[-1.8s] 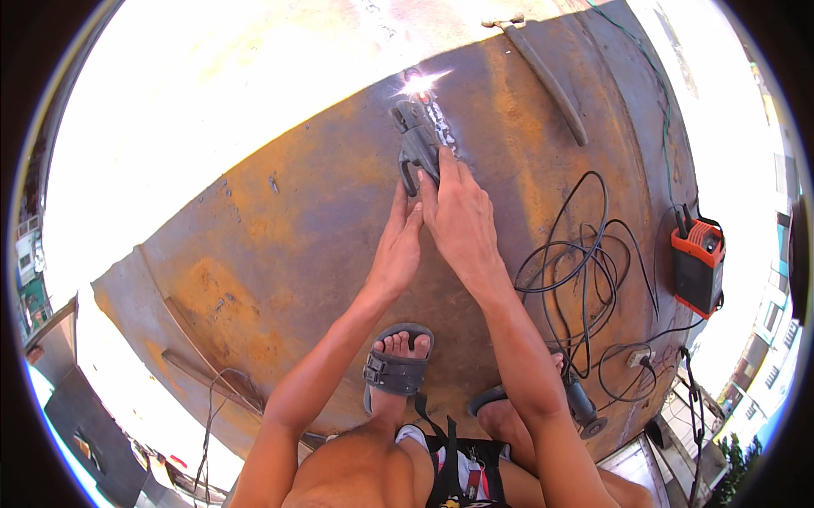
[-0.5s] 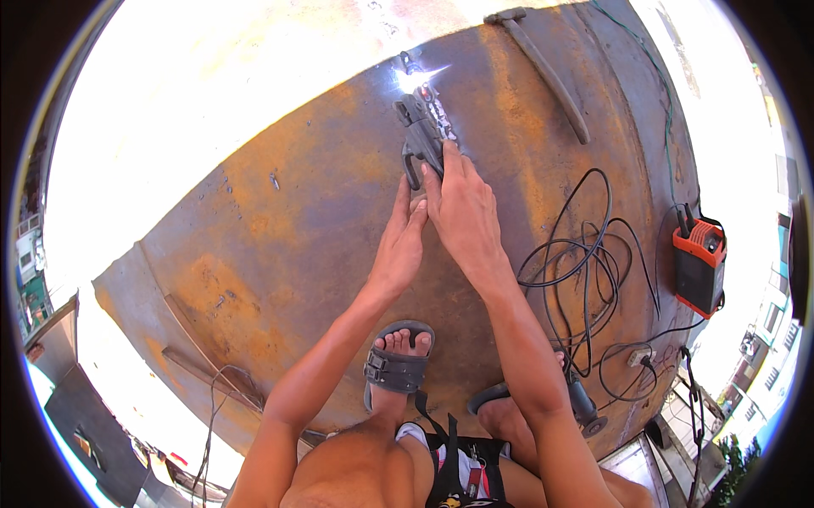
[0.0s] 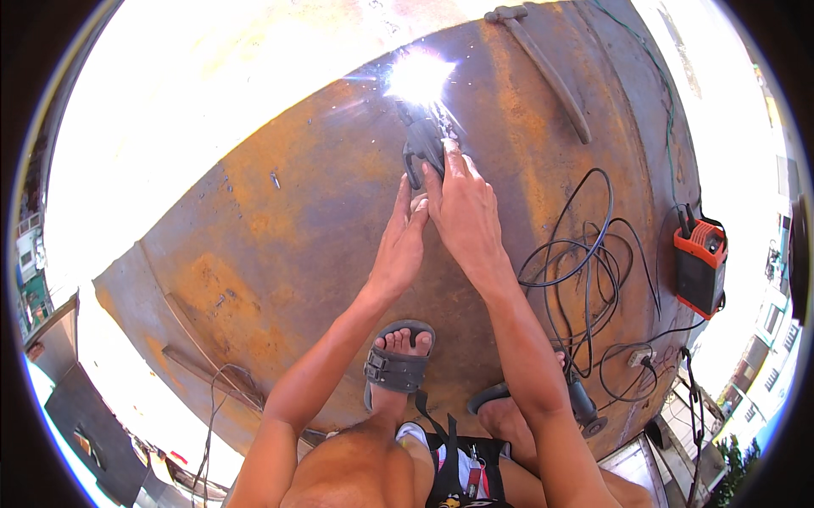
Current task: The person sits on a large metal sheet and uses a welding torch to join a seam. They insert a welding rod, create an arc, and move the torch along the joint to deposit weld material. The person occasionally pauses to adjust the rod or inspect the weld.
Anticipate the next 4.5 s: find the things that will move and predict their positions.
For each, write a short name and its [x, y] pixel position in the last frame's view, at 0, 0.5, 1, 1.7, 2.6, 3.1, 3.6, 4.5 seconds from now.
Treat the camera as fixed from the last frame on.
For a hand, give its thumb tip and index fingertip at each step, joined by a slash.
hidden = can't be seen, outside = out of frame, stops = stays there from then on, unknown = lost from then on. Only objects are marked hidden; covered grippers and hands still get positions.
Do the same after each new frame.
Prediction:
black electrode holder with welding rod: [424, 140] [418, 136] [446, 141] [494, 144] [469, 132] stops
left hand: [424, 203]/[402, 180] [418, 203]/[398, 180] [435, 205]/[414, 175] [460, 206]/[459, 175] [452, 197]/[443, 172] [443, 187]/[437, 165] [439, 186]/[433, 168] [446, 196]/[436, 170]
right hand: [428, 165]/[451, 145] [422, 170]/[445, 146] [446, 167]/[462, 147] [454, 184]/[503, 146] [438, 171]/[487, 138] [433, 165]/[485, 133] [431, 165]/[481, 133] [435, 166]/[478, 137]

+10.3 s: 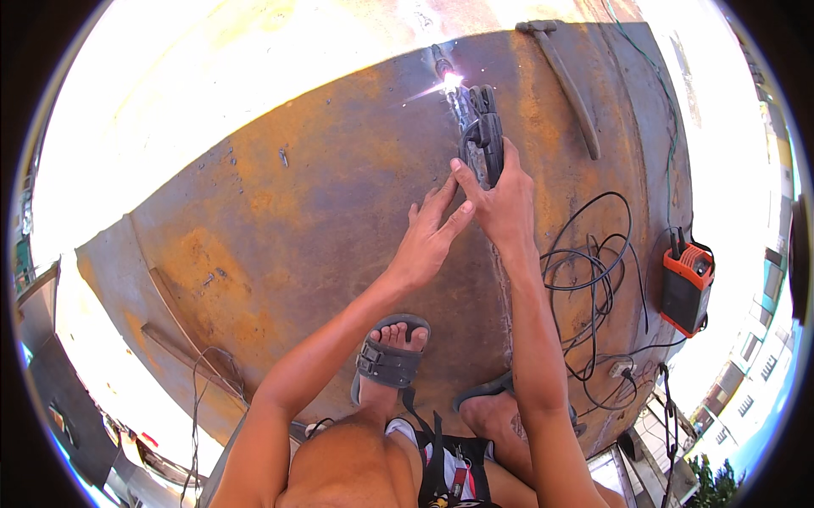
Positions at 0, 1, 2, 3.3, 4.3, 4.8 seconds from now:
black electrode holder with welding rod: [487, 131] [495, 125] [490, 131] [491, 129] [346, 200] [312, 217]
right hand: [454, 162]/[493, 144] [461, 157]/[499, 137] [458, 161]/[492, 145] [460, 159]/[493, 140] [494, 195]/[509, 144] [567, 111]/[585, 106]

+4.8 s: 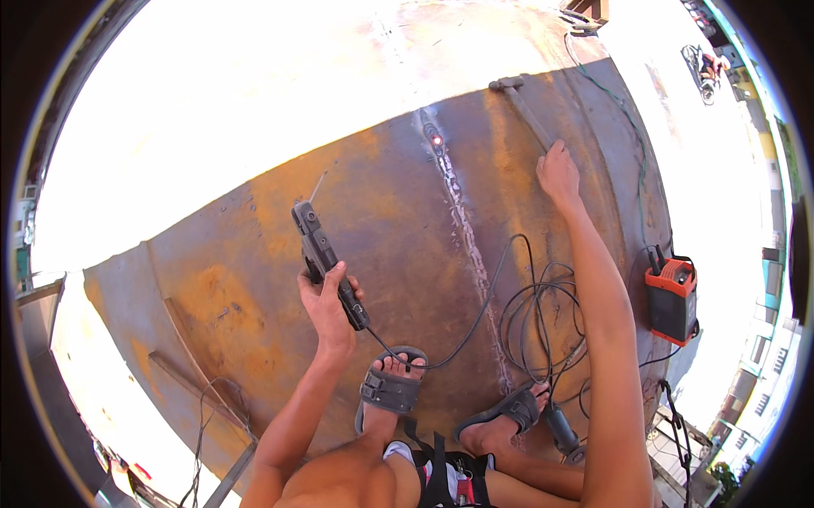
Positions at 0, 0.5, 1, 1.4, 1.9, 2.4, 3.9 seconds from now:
black electrode holder with welding rod: [323, 258] [322, 261] [325, 268] [330, 272] [348, 272] [333, 275] [347, 271]
ball-peen hammer: [534, 124] [494, 114] [463, 147] [484, 154] [502, 154] [473, 164] [472, 174]
left hand: [338, 262]/[325, 265] [336, 265]/[323, 268] [342, 276]/[329, 278] [344, 280]/[330, 282] [360, 280]/[346, 280] [350, 280]/[338, 279] [362, 280]/[345, 280]
right hand: [536, 158]/[552, 150] [496, 148]/[493, 174] [477, 166]/[477, 194] [492, 170]/[487, 199] [488, 187]/[495, 207] [483, 176]/[479, 206] [477, 207]/[484, 234]

